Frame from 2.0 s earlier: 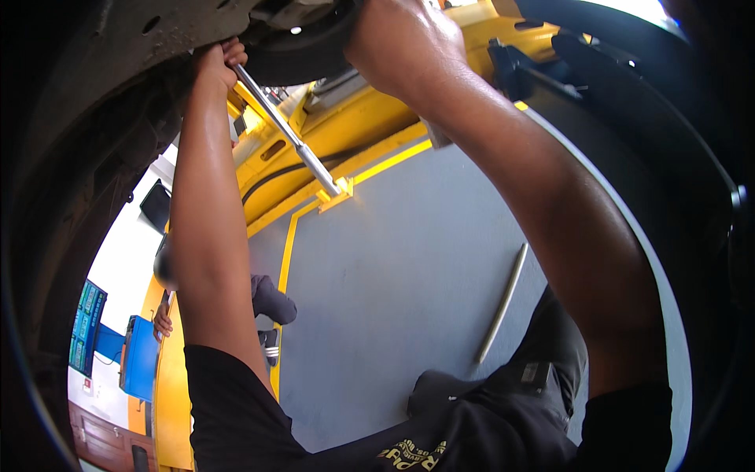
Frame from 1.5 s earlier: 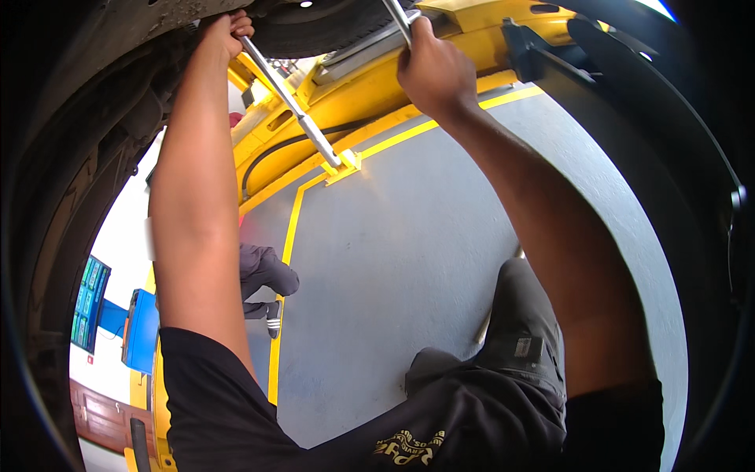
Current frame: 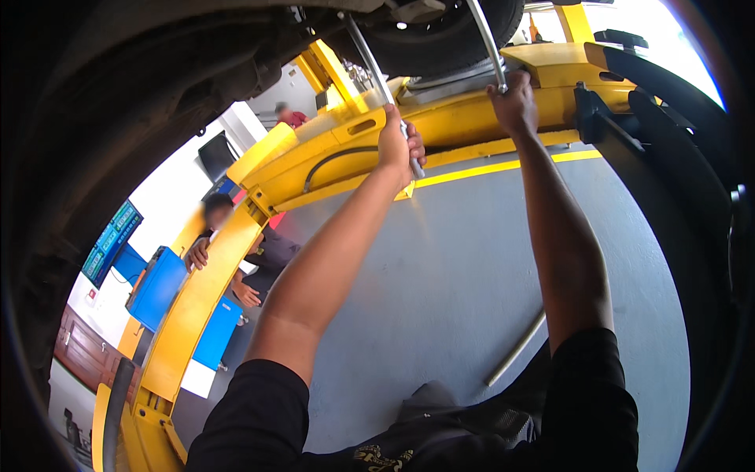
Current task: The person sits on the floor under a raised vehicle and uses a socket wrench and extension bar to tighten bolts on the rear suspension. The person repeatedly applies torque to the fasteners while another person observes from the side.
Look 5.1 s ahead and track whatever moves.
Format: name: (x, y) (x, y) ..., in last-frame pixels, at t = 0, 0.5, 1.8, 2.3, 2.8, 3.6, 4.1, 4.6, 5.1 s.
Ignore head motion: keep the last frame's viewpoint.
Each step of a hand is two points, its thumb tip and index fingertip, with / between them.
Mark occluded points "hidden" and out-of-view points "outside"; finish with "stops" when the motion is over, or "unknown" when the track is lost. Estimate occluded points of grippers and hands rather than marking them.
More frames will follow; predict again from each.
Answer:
long chrome socket wrench: (385, 92) (390, 90) (382, 103) (387, 94) (387, 97) (377, 100) (378, 105) (369, 112) (384, 103)
long chrome socket wrench: (490, 45) (477, 60) stops
left hand: (380, 109)/(402, 137) (386, 105)/(415, 129) (378, 105)/(405, 143) (384, 102)/(413, 134) (385, 105)/(413, 136) (374, 110)/(401, 141) (376, 116)/(401, 153) (365, 115)/(390, 151) (380, 104)/(402, 138)
right hand: (484, 87)/(504, 80) (453, 95)/(454, 84) (451, 97)/(458, 89) (463, 120)/(457, 104) (533, 90)/(530, 72) (439, 119)/(434, 106) (448, 100)/(452, 94) (441, 103)/(448, 97) (455, 103)/(457, 94)

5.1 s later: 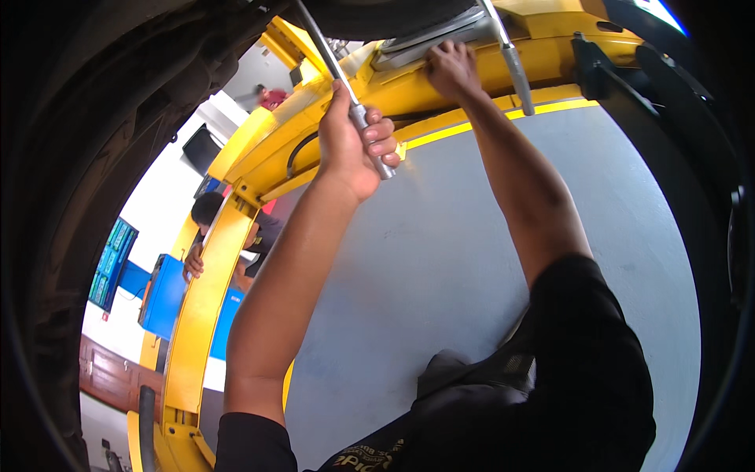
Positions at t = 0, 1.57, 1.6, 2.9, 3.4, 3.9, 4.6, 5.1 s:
long chrome socket wrench: (341, 83) (318, 98) (320, 98) (337, 85) (326, 73) (329, 95) (333, 95) (310, 110)
long chrome socket wrench: (499, 29) (499, 29) (499, 29) hidden hidden (567, 33) (512, 6) outside
left hand: (337, 84)/(368, 119) (317, 108)/(349, 144) (317, 109)/(349, 144) (337, 87)/(370, 125) (333, 87)/(367, 123) (321, 92)/(358, 113) outside outside/(285, 5)
right hand: (429, 64)/(430, 54) (457, 53)/(459, 41) (457, 53)/(459, 42) unknown

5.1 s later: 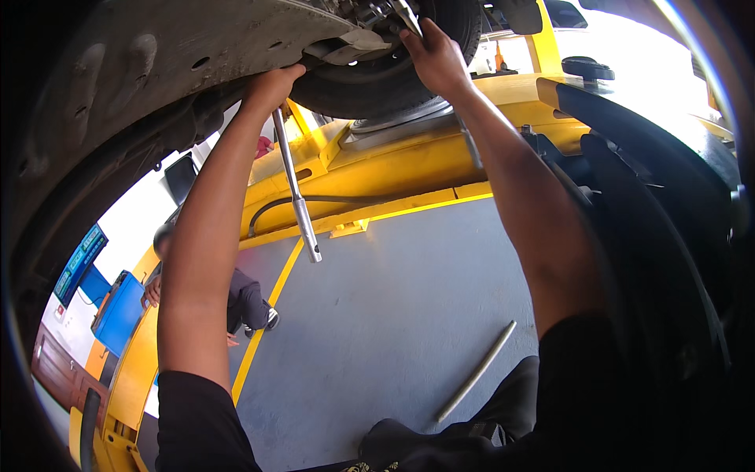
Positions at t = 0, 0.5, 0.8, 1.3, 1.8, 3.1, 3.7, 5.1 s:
long chrome socket wrench: (290, 171) (294, 174) (294, 173) (296, 163) (296, 156) (302, 157) (308, 162) (302, 164)
long chrome socket wrench: (442, 77) (431, 76) (426, 79) (415, 98) (415, 132) (459, 109) (435, 115) (419, 70)
left hand: (306, 62)/(291, 64) (319, 62)/(300, 69) (322, 61)/(301, 68) (303, 63)/(291, 76) (302, 68)/(292, 72) (315, 55)/(299, 57) (317, 55)/(302, 48) (314, 54)/(298, 43)
right hand: (403, 29)/(417, 32) (402, 23)/(414, 18) (393, 34)/(408, 28) (407, 143)/(417, 144) (376, 172)/(377, 168) (442, 72)/(426, 79) (425, 89)/(410, 93) (402, 59)/(414, 62)

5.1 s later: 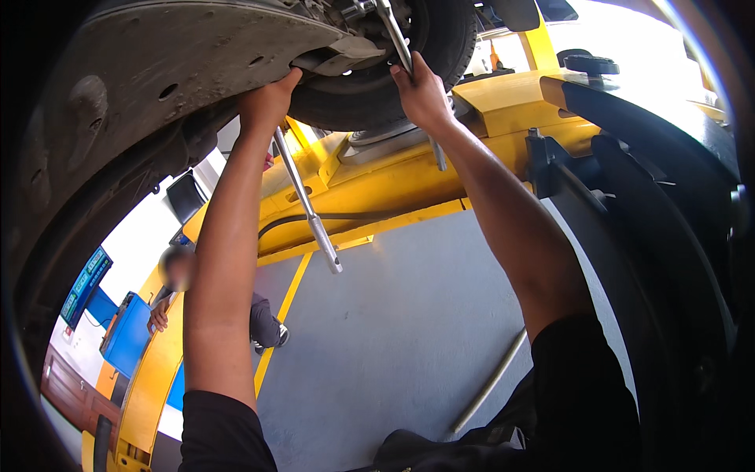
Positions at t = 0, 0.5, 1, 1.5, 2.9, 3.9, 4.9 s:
long chrome socket wrench: (297, 185) (299, 188) (302, 185) (301, 185) (367, 156) (350, 145) (317, 167)
long chrome socket wrench: (413, 78) (418, 85) (421, 80) (407, 85) (449, 142) (432, 112) (418, 79)
left hand: (302, 69)/(284, 58) (302, 69)/(284, 56) (304, 67)/(287, 56) (303, 67)/(285, 57) (303, 63)/(296, 64) (285, 61)/(290, 66) (265, 62)/(269, 74)
right hand: (395, 67)/(407, 70) (397, 74)/(412, 71) (402, 70)/(417, 66) (388, 80)/(403, 73) (434, 170)/(443, 183) (388, 63)/(397, 80) (394, 53)/(409, 58)

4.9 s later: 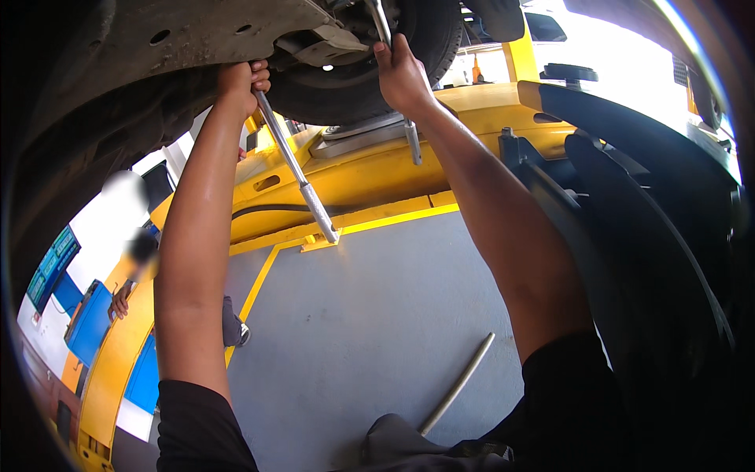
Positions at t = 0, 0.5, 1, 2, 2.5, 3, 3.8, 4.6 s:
long chrome socket wrench: (288, 153) (290, 152) (296, 153) (342, 134) (327, 134) (354, 148) (334, 152) (321, 142)
long chrome socket wrench: (398, 73) (409, 92) (415, 109) hidden hidden hidden outside (533, 20)
left hand: (251, 44)/(254, 56) (254, 43)/(255, 56) (256, 43)/(259, 57) (274, 27)/(274, 21) (263, 36)/(246, 31) (289, 33)/(281, 36) (260, 40)/(255, 35) (263, 35)/(259, 32)
right hand: (377, 46)/(392, 52) (382, 58)/(399, 54) (379, 66)/(386, 78) unknown

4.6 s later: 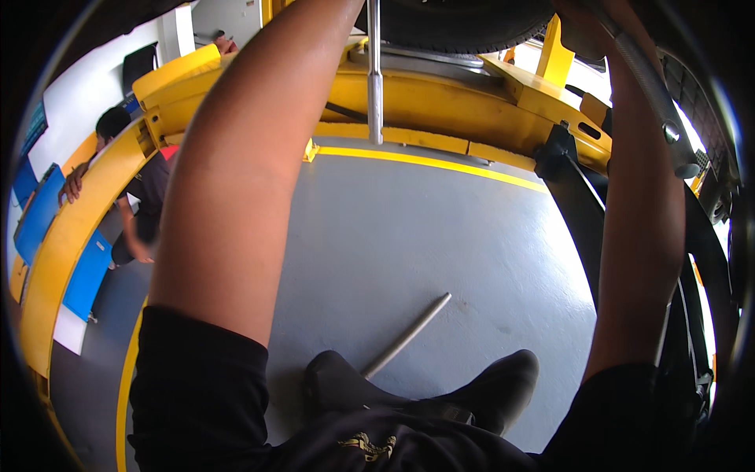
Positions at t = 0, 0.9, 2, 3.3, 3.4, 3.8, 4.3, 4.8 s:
long chrome socket wrench: (374, 47) (341, 48) (346, 39) (331, 41) (331, 40) (343, 44) (337, 45) (337, 40)
long chrome socket wrench: (643, 73) (631, 81) (632, 79) (629, 79) (625, 84) (632, 105) (512, 34) (499, 32)

